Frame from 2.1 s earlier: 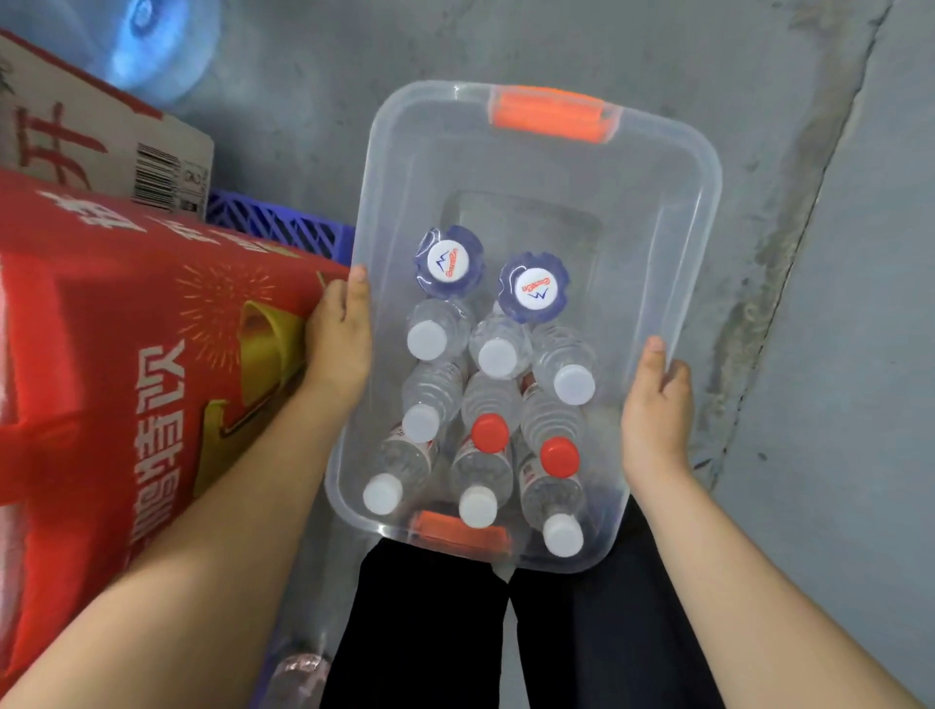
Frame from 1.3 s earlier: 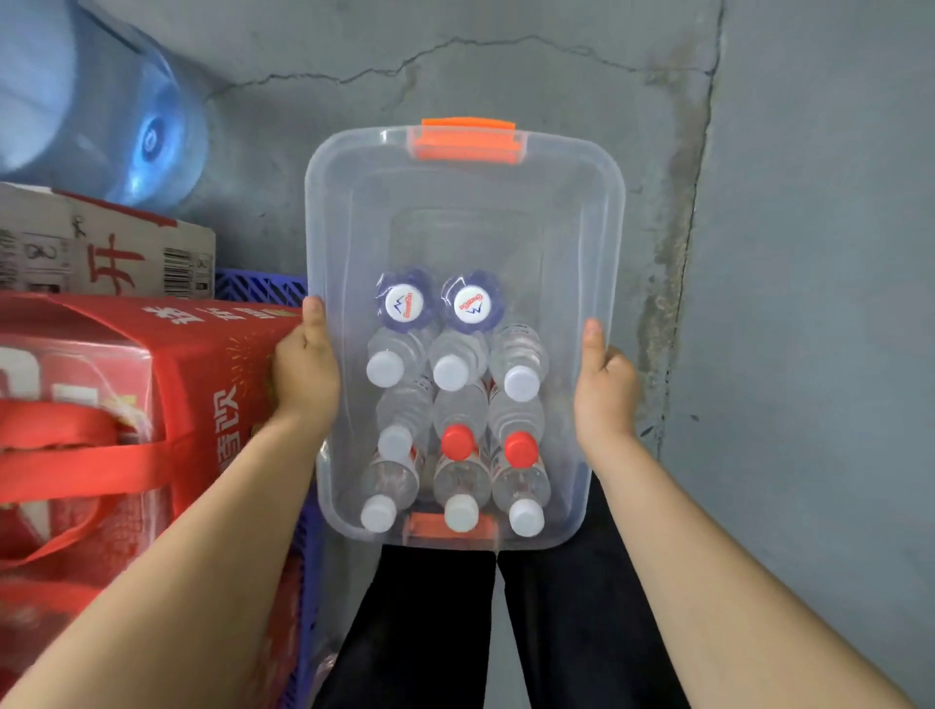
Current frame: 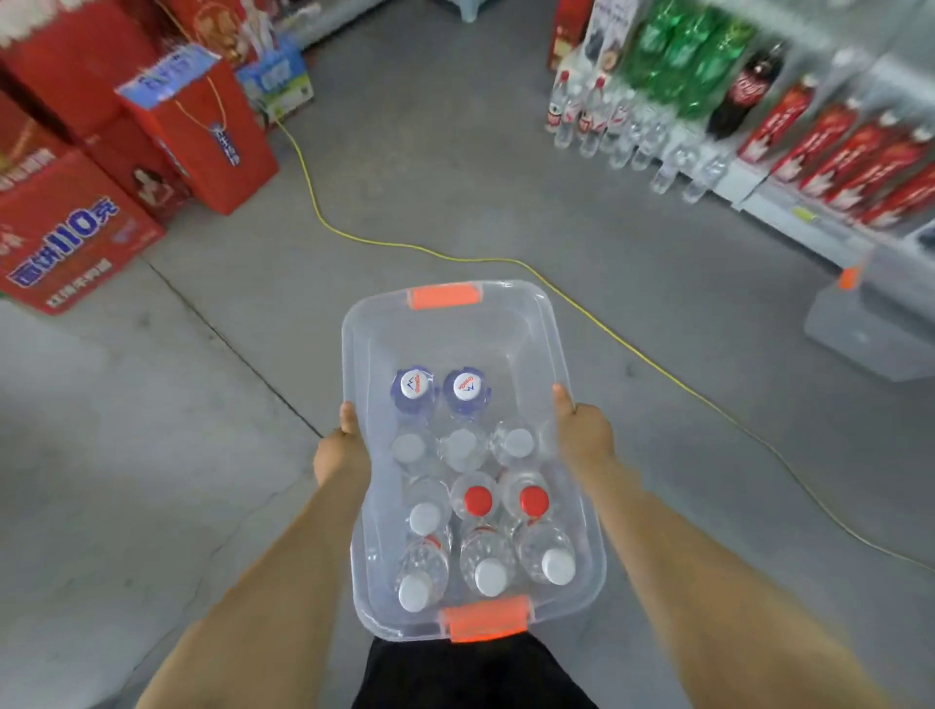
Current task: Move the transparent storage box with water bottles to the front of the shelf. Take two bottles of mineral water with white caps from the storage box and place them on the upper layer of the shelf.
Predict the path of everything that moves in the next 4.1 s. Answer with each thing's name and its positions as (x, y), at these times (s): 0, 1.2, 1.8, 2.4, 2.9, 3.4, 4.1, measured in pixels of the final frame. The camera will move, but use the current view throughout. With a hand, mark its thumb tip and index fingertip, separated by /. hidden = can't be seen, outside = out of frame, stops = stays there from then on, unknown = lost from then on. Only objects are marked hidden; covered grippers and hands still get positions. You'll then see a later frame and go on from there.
transparent storage box with orange latches: (470, 456) (623, 171) (652, 164) (648, 190) stops
white-capped water bottle with red and white label: (544, 548) (636, 227) (655, 206) (645, 228) (647, 231) (649, 228) (687, 132)
white-capped water bottle with red and white label: (486, 556) (610, 202) (638, 185) (633, 210) (632, 213) (633, 210) (678, 112)
red-capped water bottle: (526, 493) (643, 205) (662, 192) (652, 217) stops
red-capped water bottle: (475, 494) (619, 185) (645, 174) (639, 202) (637, 204) (639, 200) (643, 195)
left hand: (342, 401)/(359, 446) (586, 99)/(568, 132) (611, 123)/(601, 120) (625, 149)/(611, 169) (624, 154)/(609, 171) (624, 158)/(608, 162) (677, 64)/(671, 66)
right hand: (561, 384)/(559, 428) (705, 160)/(686, 189) (713, 159)/(700, 176) (693, 192)/(685, 206) (691, 193)/(681, 211) (683, 204)/(686, 212) (725, 97)/(733, 102)

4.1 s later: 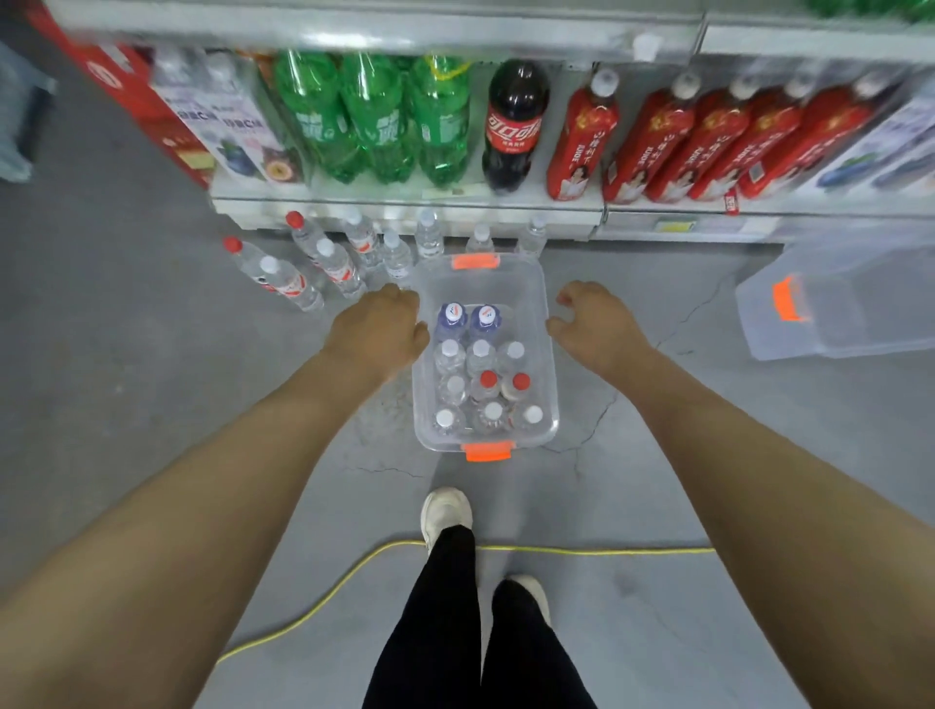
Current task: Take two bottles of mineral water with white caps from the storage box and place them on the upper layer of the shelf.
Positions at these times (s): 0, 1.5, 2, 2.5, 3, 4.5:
white-capped water bottle with red and white label: (527, 414) (524, 421) (525, 419) (534, 425) (616, 410) hidden
white-capped water bottle with red and white label: (491, 412) (494, 421) (493, 419) (492, 421) (518, 412) hidden
left hand: (419, 319)/(406, 305) (503, 422)/(489, 399) (501, 417)/(492, 396) (499, 411)/(487, 390) (519, 362)/(511, 336) unknown
right hand: (549, 315)/(560, 295) (519, 424)/(530, 401) (516, 427)/(525, 401) (529, 422)/(540, 403) (640, 360)/(641, 353) unknown

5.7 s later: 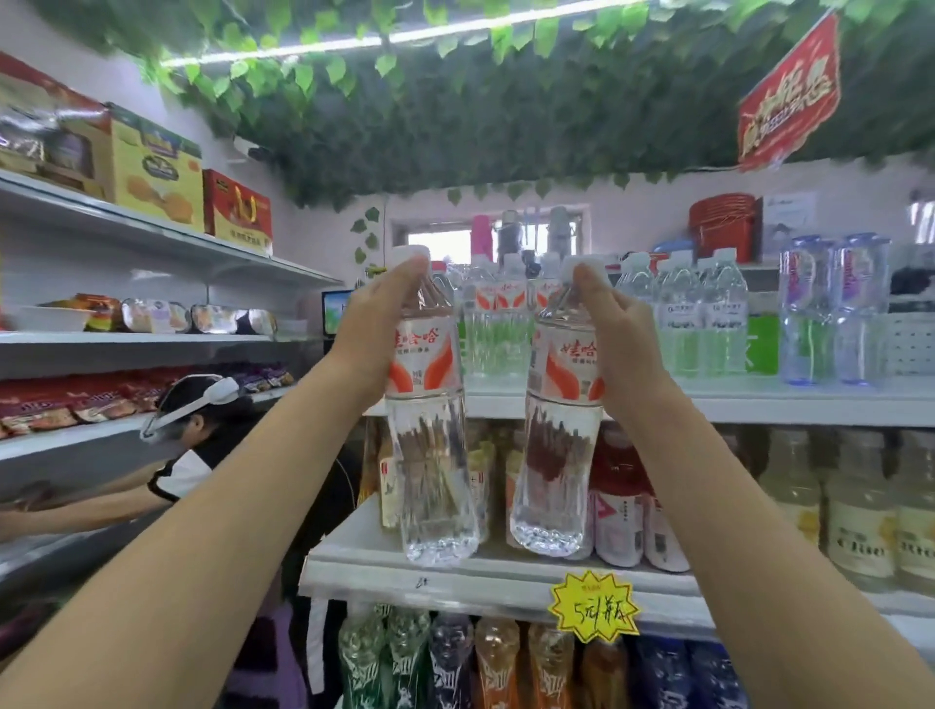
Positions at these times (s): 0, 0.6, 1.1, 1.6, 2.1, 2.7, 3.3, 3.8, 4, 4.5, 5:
white-capped water bottle with red and white label: (562, 409) (473, 307) (477, 312) (476, 315) (471, 318) (473, 314) hidden hidden hidden (469, 312) (469, 312)
white-capped water bottle with red and white label: (428, 406) (385, 316) (395, 308) (403, 303) (411, 308) (407, 295) (440, 298) (472, 343) (485, 341) (507, 289) (497, 287)
left hand: (428, 255)/(442, 292) (375, 216)/(385, 237) (382, 221)/(392, 237) (393, 220)/(400, 236) (401, 227)/(407, 243) (396, 211)/(404, 226) (437, 202)/(443, 224) (486, 236)/(493, 262) (487, 247)/(504, 272) (473, 339)/(470, 341) (467, 383)/(466, 385)
right hand: (570, 256)/(553, 291) (465, 211)/(460, 240) (463, 238)/(470, 255) (447, 274)/(480, 264) (444, 274)/(479, 271) (452, 298)/(472, 290) (445, 309)/(446, 295) (459, 365)/(461, 338) (480, 363)/(477, 336) (500, 305)/(497, 290) (479, 313)/(495, 296)

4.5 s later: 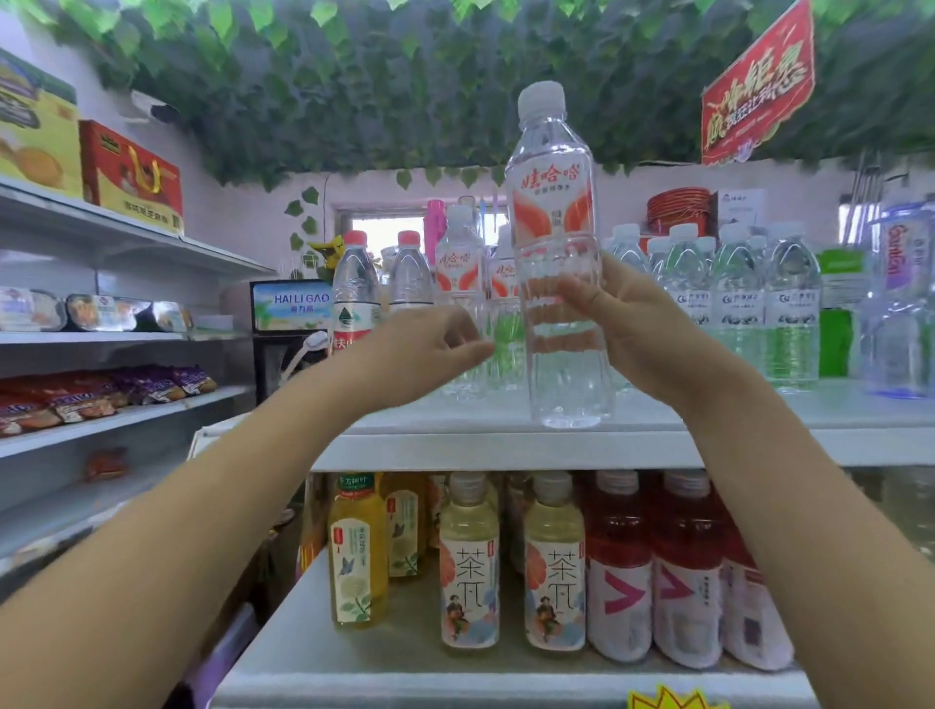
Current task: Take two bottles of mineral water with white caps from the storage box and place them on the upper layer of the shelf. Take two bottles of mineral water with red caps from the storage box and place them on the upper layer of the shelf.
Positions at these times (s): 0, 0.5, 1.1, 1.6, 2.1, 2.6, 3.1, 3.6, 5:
white-capped water bottle with red and white label: (557, 257) (513, 262) (530, 295) (515, 298) (514, 298) (517, 291) stops
left hand: (495, 342)/(481, 344) (475, 410)/(467, 410) (474, 408)/(467, 403) (470, 408)/(466, 405) (470, 407)/(463, 408) (449, 399)/(434, 408) (482, 608)/(430, 542) unknown
right hand: (555, 283)/(532, 261) (493, 299)/(505, 275) (512, 320)/(525, 304) (502, 324)/(512, 316) (503, 326)/(516, 330) (539, 376)/(545, 366) (744, 590)/(727, 503) unknown

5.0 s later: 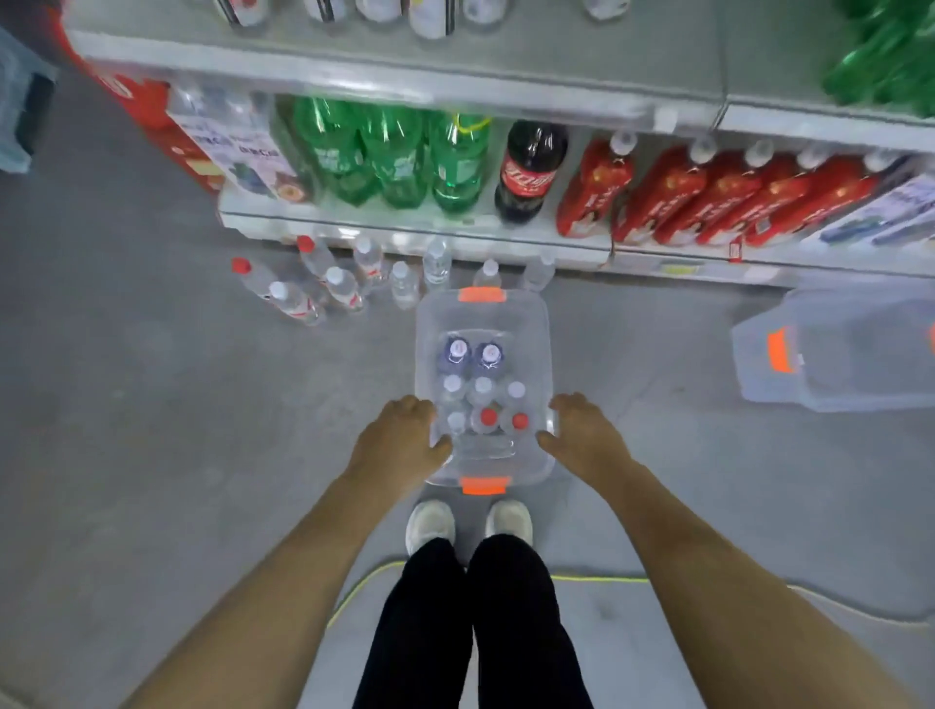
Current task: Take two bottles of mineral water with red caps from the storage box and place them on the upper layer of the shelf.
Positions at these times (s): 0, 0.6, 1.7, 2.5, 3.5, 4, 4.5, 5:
red-capped water bottle: (516, 421) (516, 421) (516, 425) (632, 362) hidden hidden hidden hidden
red-capped water bottle: (486, 418) (486, 418) (486, 418) (553, 369) hidden hidden hidden hidden
left hand: (448, 430)/(429, 413) (487, 419)/(479, 400) (486, 429)/(490, 403) (553, 339)/(549, 314) unknown
right hand: (539, 428)/(554, 406) (515, 435)/(525, 411) (502, 430)/(527, 412) (619, 349)/(637, 322) unknown

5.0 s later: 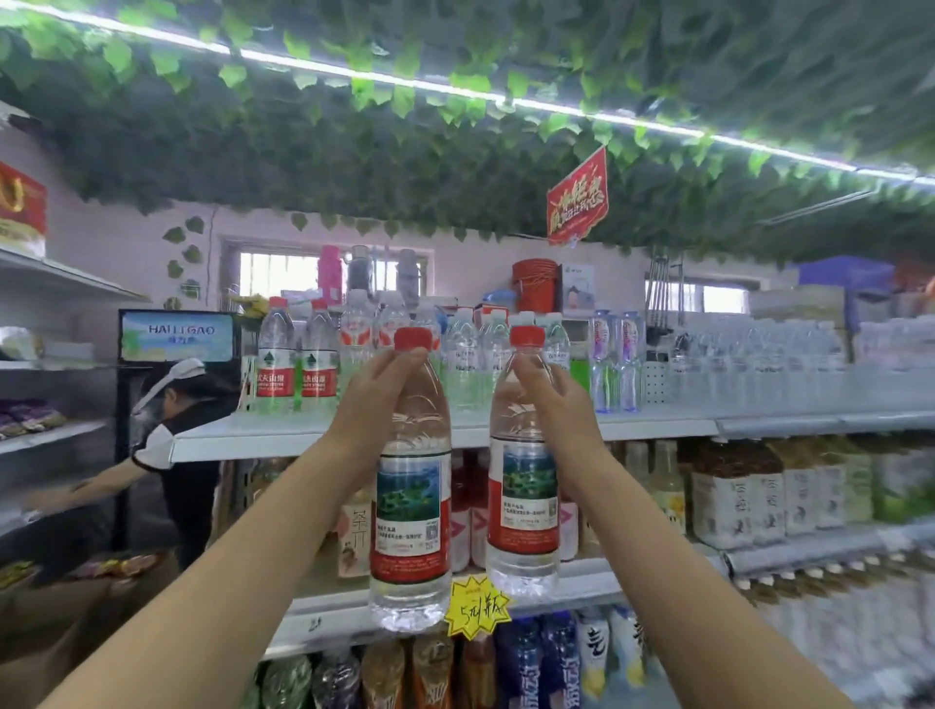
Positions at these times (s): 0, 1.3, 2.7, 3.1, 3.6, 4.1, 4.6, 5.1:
red-capped water bottle: (523, 468) (316, 361) (264, 357) (265, 357) (261, 357) (253, 369) (240, 387) (240, 387)
red-capped water bottle: (411, 479) (229, 361) (198, 345) (196, 347) (189, 342) (221, 351) (282, 377) (317, 362)
left hand: (422, 348)/(436, 376) (241, 273)/(248, 291) (198, 277)/(204, 289) (193, 277)/(200, 288) (189, 269)/(195, 282) (223, 272)/(233, 285) (293, 293)/(301, 303) (299, 326)/(304, 329)
right hand: (514, 348)/(534, 350) (292, 284)/(302, 294) (247, 302)/(271, 307) (248, 304)/(276, 307) (245, 311)/(288, 300) (278, 329)/(276, 339) (267, 382)/(272, 379) (312, 352)/(308, 366)

